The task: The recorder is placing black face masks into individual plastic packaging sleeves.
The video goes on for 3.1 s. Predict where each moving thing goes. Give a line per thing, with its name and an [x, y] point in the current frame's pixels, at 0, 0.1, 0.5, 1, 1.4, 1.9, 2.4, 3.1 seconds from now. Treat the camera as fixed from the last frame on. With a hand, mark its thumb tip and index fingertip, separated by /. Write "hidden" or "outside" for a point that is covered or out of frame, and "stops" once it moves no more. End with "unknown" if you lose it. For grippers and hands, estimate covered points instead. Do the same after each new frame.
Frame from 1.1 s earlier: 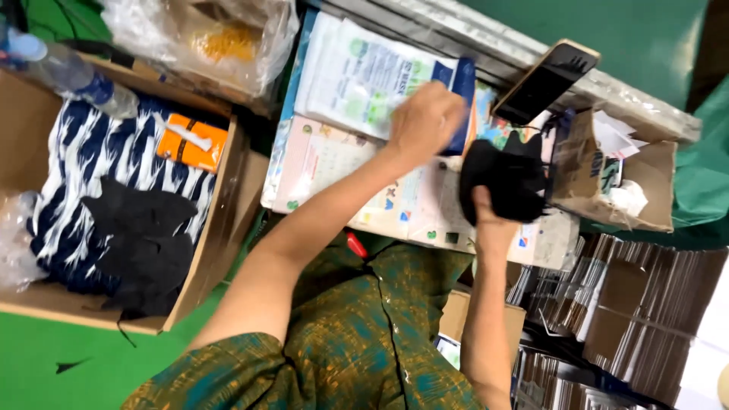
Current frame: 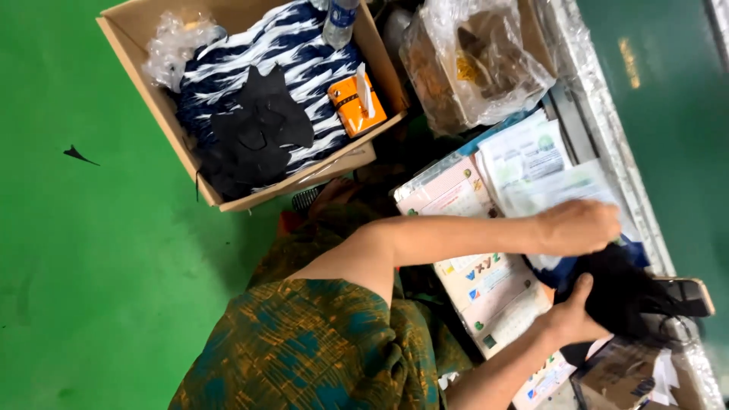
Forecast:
white plastic packaging sleeve with navy top: [566, 207] [569, 202] [551, 299] [539, 285] [578, 318] [578, 315] outside hidden
left hand: [599, 243]/[596, 239] [603, 238]/[626, 225] [624, 319]/[651, 296] [584, 311]/[600, 288] [598, 327]/[613, 317] [601, 300]/[600, 297] [678, 272]/outside [504, 331]/[530, 329]
right hand: [595, 277]/[604, 274] [590, 267]/[621, 272] [598, 332]/[598, 327] [566, 315]/[571, 306] [604, 340]/[627, 339] [593, 349]/[615, 358] outside [464, 370]/[469, 368]

